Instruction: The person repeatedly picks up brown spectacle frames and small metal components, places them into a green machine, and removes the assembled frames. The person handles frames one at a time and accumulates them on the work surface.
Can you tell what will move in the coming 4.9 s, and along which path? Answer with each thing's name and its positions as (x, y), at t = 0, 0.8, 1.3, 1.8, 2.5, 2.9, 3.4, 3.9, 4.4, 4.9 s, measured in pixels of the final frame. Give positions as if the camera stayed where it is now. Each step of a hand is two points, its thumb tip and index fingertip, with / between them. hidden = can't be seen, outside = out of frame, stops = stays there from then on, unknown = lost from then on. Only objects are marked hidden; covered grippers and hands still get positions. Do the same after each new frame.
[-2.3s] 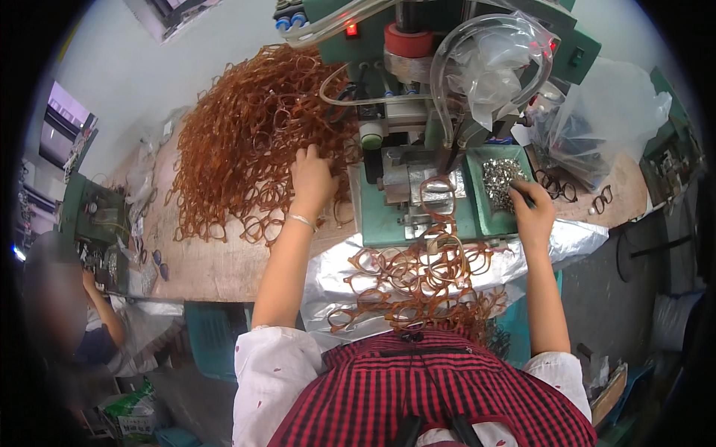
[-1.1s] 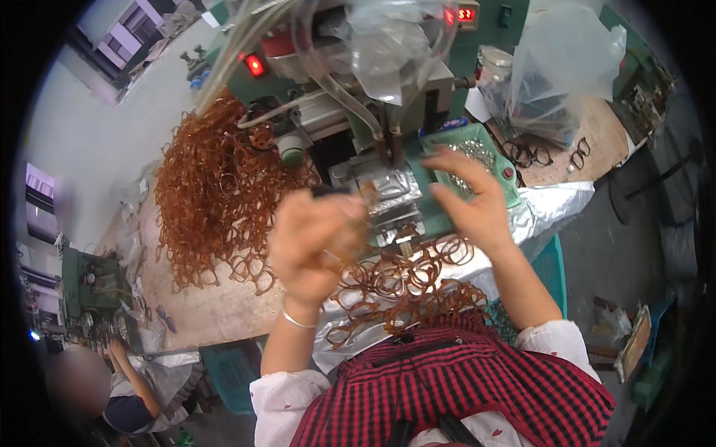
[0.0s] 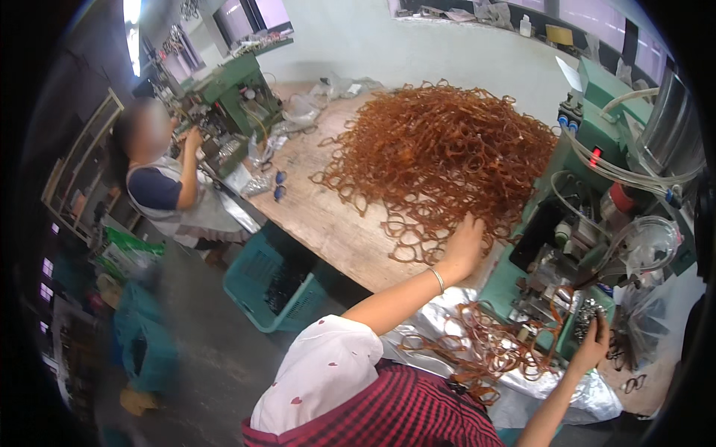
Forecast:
brown spectacle frame: hidden (469, 199) (506, 219) (548, 330) (556, 318) (556, 318) (556, 318) (556, 318) hidden hidden
brown spectacle frame: hidden hidden hidden hidden hidden hidden hidden (464, 240) (542, 254) (558, 307)
small metal hinge: hidden (588, 310) (572, 286) hidden hidden hidden hidden hidden hidden hidden
small metal hinge: hidden hidden hidden hidden hidden hidden (586, 350) (573, 291) hidden hidden
left hand: (474, 241)/(480, 223) (477, 205)/(478, 202) (514, 234)/(519, 224) (538, 326)/(556, 324) (516, 317)/(544, 311) (428, 266)/(448, 257) (472, 225)/(476, 218) (468, 234)/(469, 230) (555, 278)/(566, 267) (534, 340)/(555, 340)
right hand: (597, 322)/(601, 314) (587, 319)/(600, 303) (573, 293)/(595, 277) (584, 338)/(594, 334) (601, 332)/(603, 328) (589, 332)/(593, 330) (582, 355)/(587, 349) (573, 296)/(596, 284) (573, 306)/(596, 283) (581, 359)/(593, 352)

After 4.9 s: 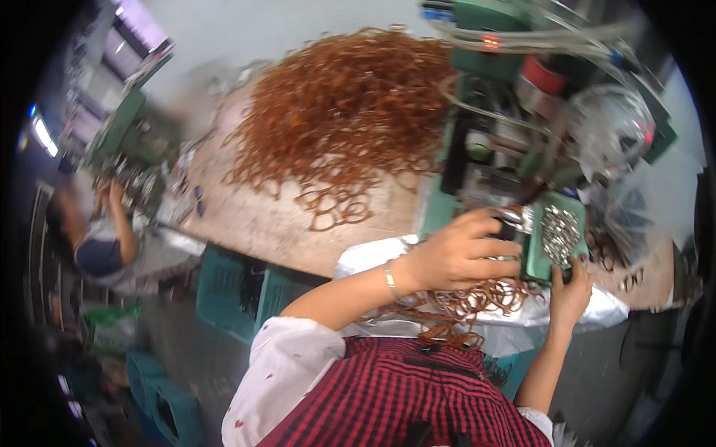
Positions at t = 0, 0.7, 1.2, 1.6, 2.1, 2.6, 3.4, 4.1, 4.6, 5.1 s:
brown spectacle frame: (503, 229) (504, 244) (504, 244) (504, 244) hidden hidden hidden hidden hidden hidden
brown spectacle frame: hidden hidden (355, 142) (378, 163) (485, 300) (509, 252) (505, 243) (505, 243) (505, 243) hidden
brown spectacle frame: hidden hidden hidden hidden hidden hidden hidden (380, 189) (435, 153) (504, 234)
small metal hinge: hidden hidden (575, 270) (521, 202) hidden hidden hidden hidden hidden hidden
small metal hinge: hidden hidden hidden hidden hidden hidden (553, 215) (524, 200) hidden hidden
left hand: (488, 275)/(513, 268) (341, 212)/(354, 204) (351, 138)/(361, 129) (376, 150)/(391, 159) (498, 281)/(489, 304) (516, 242)/(513, 266) (332, 149)/(325, 157) (394, 182)/(392, 188) (474, 122)/(460, 136) (510, 296)/(504, 286)
right hand: (561, 267)/(571, 255) (562, 225)/(564, 217) (571, 276)/(575, 269) (521, 207)/(540, 185) (523, 222)/(545, 185) (552, 253)/(564, 243) (554, 223)/(558, 216) (526, 207)/(532, 198) (515, 201)/(533, 175) (561, 225)/(576, 206)

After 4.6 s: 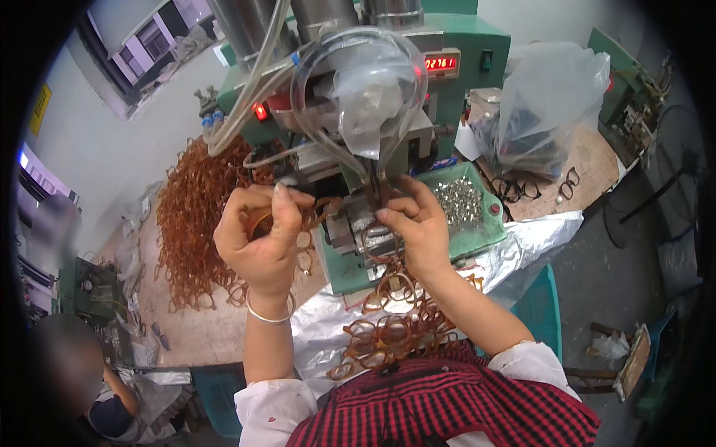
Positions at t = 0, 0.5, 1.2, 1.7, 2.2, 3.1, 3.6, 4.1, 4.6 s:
brown spectacle frame: (285, 218) (390, 245) (393, 251) (393, 251) (393, 251) hidden hidden hidden hidden
brown spectacle frame: hidden hidden hidden hidden (256, 253) (380, 258) (395, 255) (389, 253) (389, 253)
small metal hinge: hidden hidden hidden (443, 193) (460, 224) hidden hidden hidden hidden
left hand: (282, 186)/(277, 204) (421, 294)/(407, 290) (302, 304)/(302, 289) (223, 259)/(224, 266) (257, 248)/(260, 254) (378, 278)/(384, 267) (401, 283)/(411, 267) (253, 261)/(248, 255) (248, 242)/(246, 241)
right hand: (382, 213)/(394, 177) (450, 200)/(456, 175) (456, 210)/(462, 206) (448, 198)/(449, 195) (463, 229)/(463, 220) (445, 213)/(448, 195) (465, 200)/(470, 192) (459, 198)/(461, 192) (480, 215)/(480, 207)

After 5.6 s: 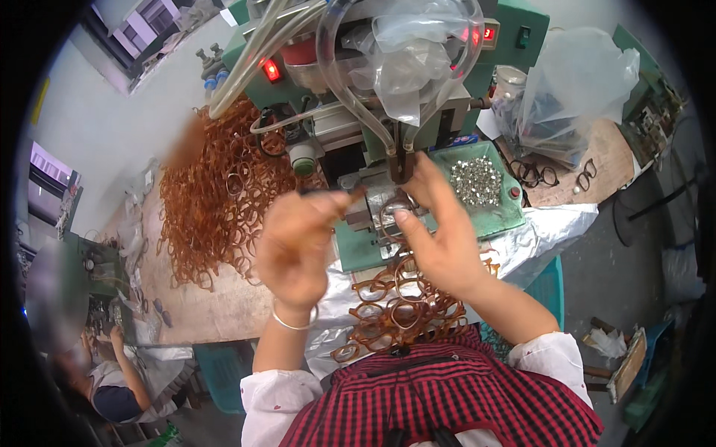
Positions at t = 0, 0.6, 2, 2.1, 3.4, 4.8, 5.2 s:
brown spectacle frame: (324, 207) (416, 205) (405, 231) (405, 231) hidden hidden hidden
brown spectacle frame: hidden hidden (262, 218) (276, 232) (404, 235) (404, 235) hidden
brown spectacle frame: hidden hidden hidden hidden hidden (280, 234) (284, 211)
left hand: (322, 226)/(329, 213) (434, 261)/(443, 240) (270, 216)/(265, 210) (280, 229)/(280, 226) (357, 283)/(359, 268) (275, 233)/(276, 220) (309, 218)/(311, 193)
right hand: (405, 207)/(416, 160) (488, 174)/(492, 161) (419, 183)/(426, 149) (414, 189)/(427, 155) (469, 182)/(472, 175) (412, 190)/(427, 156) (411, 206)/(420, 167)

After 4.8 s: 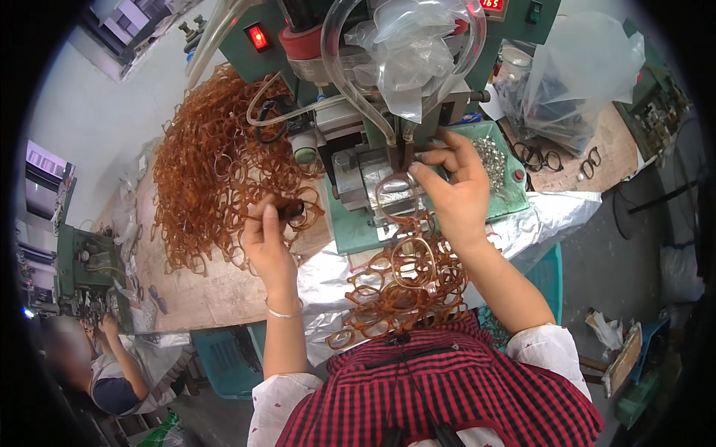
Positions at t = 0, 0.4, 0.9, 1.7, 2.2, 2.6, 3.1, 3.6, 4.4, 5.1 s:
brown spectacle frame: (274, 212) (273, 188) (402, 208) (401, 212) (401, 212) (401, 212) hidden hidden hidden hidden
brown spectacle frame: hidden hidden hidden hidden (274, 203) (345, 243) (396, 216) (400, 212) stops
small metal hinge: hidden hidden hidden (478, 163) (417, 158) (411, 160) hidden hidden hidden hidden
small metal hinge: hidden hidden hidden hidden hidden hidden hidden hidden (507, 172) (405, 160)
left hand: (268, 211)/(269, 198) (299, 194)/(301, 167) (402, 247)/(420, 231) (267, 265)/(260, 256) (258, 195)/(269, 188) (356, 270)/(364, 263) (402, 255)/(421, 242) (366, 308)/(405, 292) (235, 169)/(231, 171) (250, 204)/(251, 189)
right hand: (414, 167)/(430, 132) (412, 184)/(422, 143) (466, 162)/(466, 153) (484, 166)/(485, 160) (430, 167)/(433, 138) (411, 164)/(426, 127) (473, 167)/(477, 153) (489, 156)/(489, 149) (506, 175)/(507, 167) (410, 164)/(422, 128)

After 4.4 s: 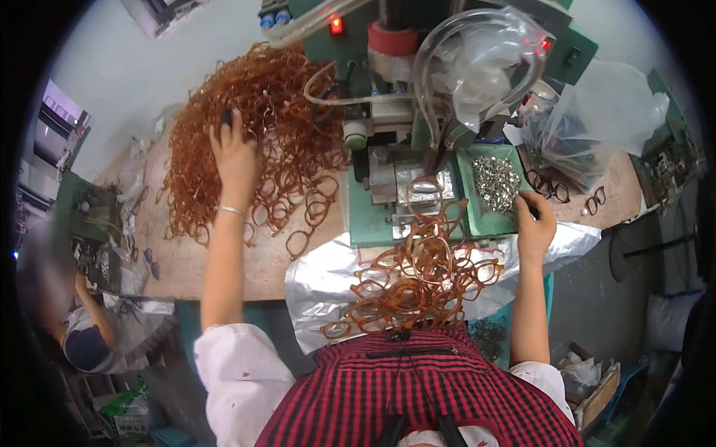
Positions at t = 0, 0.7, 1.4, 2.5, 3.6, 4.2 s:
brown spectacle frame: hidden (271, 174) (424, 208) (426, 215) (426, 215) hidden
brown spectacle frame: hidden hidden hidden (287, 196) (340, 180) (430, 210)
small metal hinge: (518, 196) (434, 167) hidden hidden hidden hidden
left hand: (257, 148)/(252, 149) (282, 181)/(285, 166) (419, 247)/(439, 234) (281, 195)/(280, 189) (365, 188)/(367, 165) (428, 256)/(451, 243)
right hand: (517, 198)/(519, 191) (438, 171)/(453, 141) (491, 190)/(496, 183) (533, 221)/(534, 214) (439, 201)/(456, 151) (511, 221)/(521, 206)

